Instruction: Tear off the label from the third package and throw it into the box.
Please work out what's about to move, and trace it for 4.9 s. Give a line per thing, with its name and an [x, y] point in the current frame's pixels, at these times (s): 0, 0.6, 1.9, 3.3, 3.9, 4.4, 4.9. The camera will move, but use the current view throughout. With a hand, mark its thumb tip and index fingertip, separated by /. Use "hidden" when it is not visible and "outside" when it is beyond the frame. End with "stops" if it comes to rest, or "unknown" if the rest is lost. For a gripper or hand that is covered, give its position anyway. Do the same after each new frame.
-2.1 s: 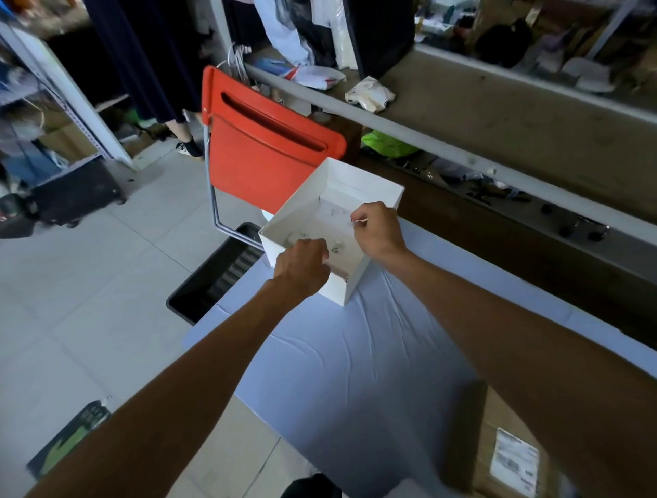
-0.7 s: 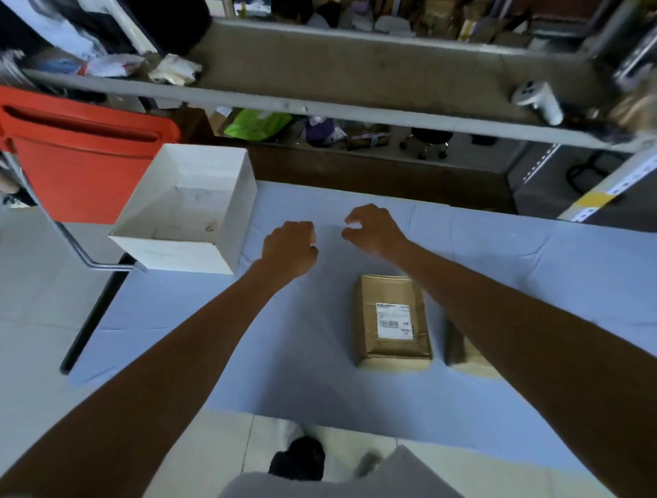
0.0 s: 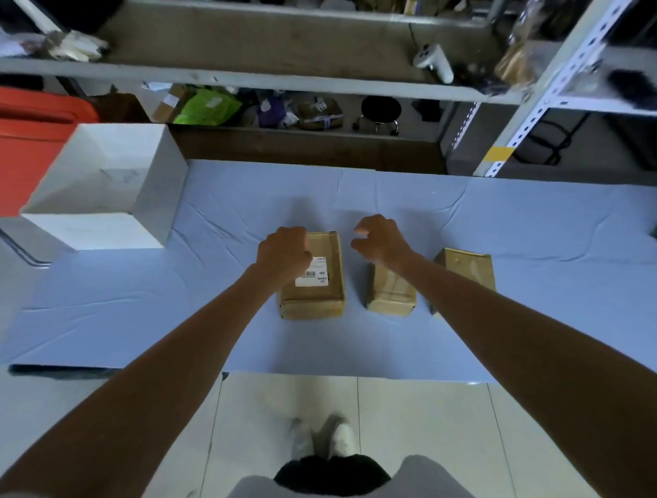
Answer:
left hand: [301, 250]/[303, 247] [310, 254]/[311, 248] [286, 270]/[290, 257] [280, 271]/[293, 255] [284, 268]/[298, 259] [286, 270]/[295, 254] [284, 252]/[287, 249]
right hand: [353, 240]/[355, 229] [358, 244]/[359, 237] [334, 267]/[339, 261] [332, 276]/[334, 248] stops

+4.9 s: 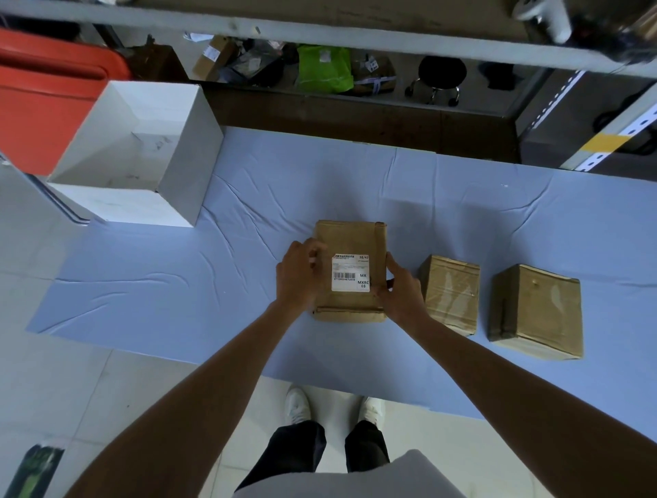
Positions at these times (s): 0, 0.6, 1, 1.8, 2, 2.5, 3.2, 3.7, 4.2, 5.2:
left hand: [323, 253]/[327, 249] [338, 256]/[333, 254] [333, 255]/[333, 257] [338, 256]/[340, 260] [336, 268]/[333, 252] [341, 268]/[333, 253] [343, 259]/[343, 259] [345, 263]/[345, 262] stops

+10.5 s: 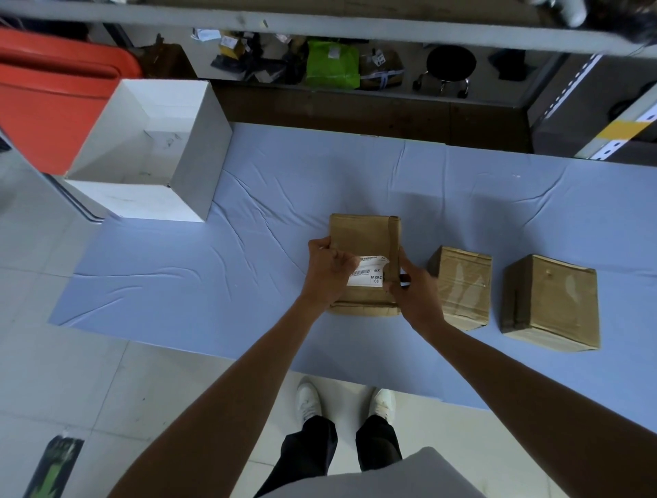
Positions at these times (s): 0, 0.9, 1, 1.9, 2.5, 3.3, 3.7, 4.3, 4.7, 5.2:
flat brown cardboard package: [364, 263] [365, 263] [364, 263] [365, 263] [364, 263] [374, 262] [372, 274] [370, 274] [370, 278] [377, 275]
white barcode shipping label: [366, 271] [368, 270] [368, 270] [370, 268] [363, 256] [349, 245] [338, 248] [336, 248] [339, 251] [341, 249]
left hand: [358, 258]/[356, 264] [361, 257]/[358, 263] [361, 255]/[357, 263] [359, 253]/[355, 263] [354, 248]/[356, 257] [329, 238]/[335, 244] [317, 242]/[322, 249] stops
right hand: [386, 283]/[395, 244] [386, 283]/[396, 246] [386, 282]/[397, 245] [386, 282]/[397, 244] [390, 283]/[392, 247] [360, 290]/[414, 259] [387, 262]/[407, 271] [356, 297]/[411, 231] [360, 292]/[416, 244] [363, 282]/[414, 250]

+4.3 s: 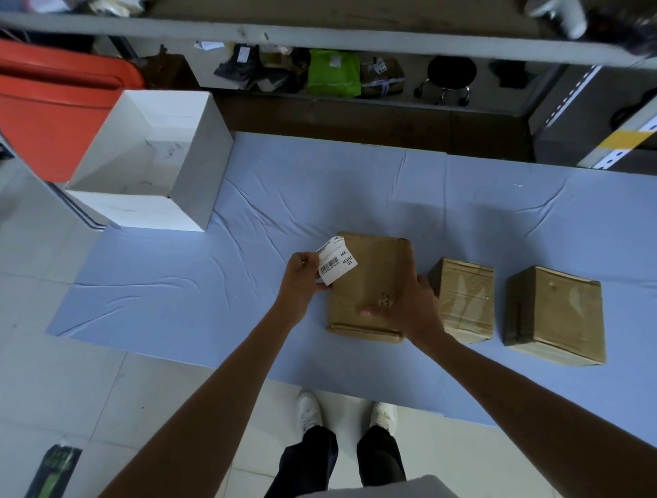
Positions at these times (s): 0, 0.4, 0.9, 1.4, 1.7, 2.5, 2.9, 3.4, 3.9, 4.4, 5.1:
flat brown cardboard package: [371, 286] [370, 291] [377, 287] [375, 289] [377, 290] [375, 290] [377, 301] stops
white barcode shipping label: [336, 260] [339, 263] [341, 261] [340, 262] [341, 263] [337, 266] [353, 248] [353, 248] [353, 257] [365, 254] [376, 248]
left hand: [315, 254]/[318, 262] [317, 258]/[320, 265] [318, 256]/[322, 264] [318, 258]/[322, 265] [320, 258]/[323, 265] [319, 261]/[320, 267] [331, 242]/[335, 250] [333, 243]/[330, 240] [349, 247]/[354, 245] [369, 249]/[371, 251] [377, 248]/[380, 244]
right hand: [356, 310]/[412, 243] [360, 305]/[417, 255] [363, 294]/[415, 262] [367, 293]/[421, 245] [393, 282]/[421, 245] [411, 278]/[404, 248] [388, 249]/[387, 232] [371, 261]/[369, 251] [363, 253]/[360, 252] [371, 252]/[377, 251] [383, 246]/[376, 248]

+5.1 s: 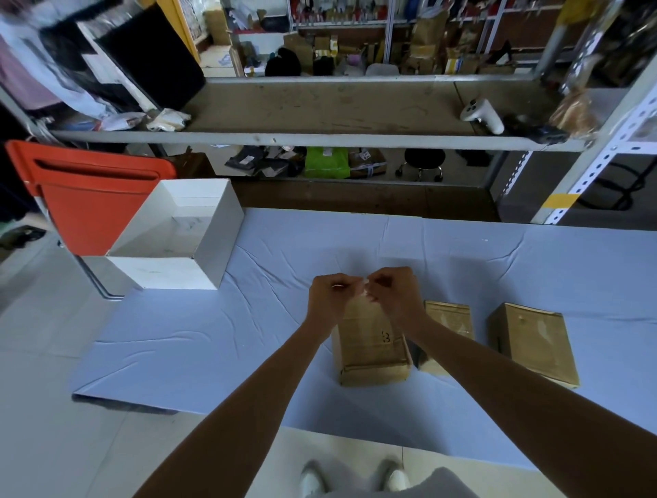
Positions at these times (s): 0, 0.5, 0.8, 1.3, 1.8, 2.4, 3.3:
white barcode shipping label: [364, 286] [356, 281] [359, 282] [356, 284] [364, 278] [346, 289] [314, 299]
left hand: [365, 286]/[367, 282] [359, 284]/[355, 282] [353, 285]/[356, 286] [350, 286]/[360, 291] [365, 278]/[364, 275] [337, 294]/[346, 291] [296, 301]/[296, 292]
right hand: [370, 285]/[364, 286] [359, 281]/[355, 277] [354, 283]/[357, 280] [355, 282]/[356, 286] [369, 266]/[366, 270] [342, 288]/[343, 286] [312, 307]/[308, 294]

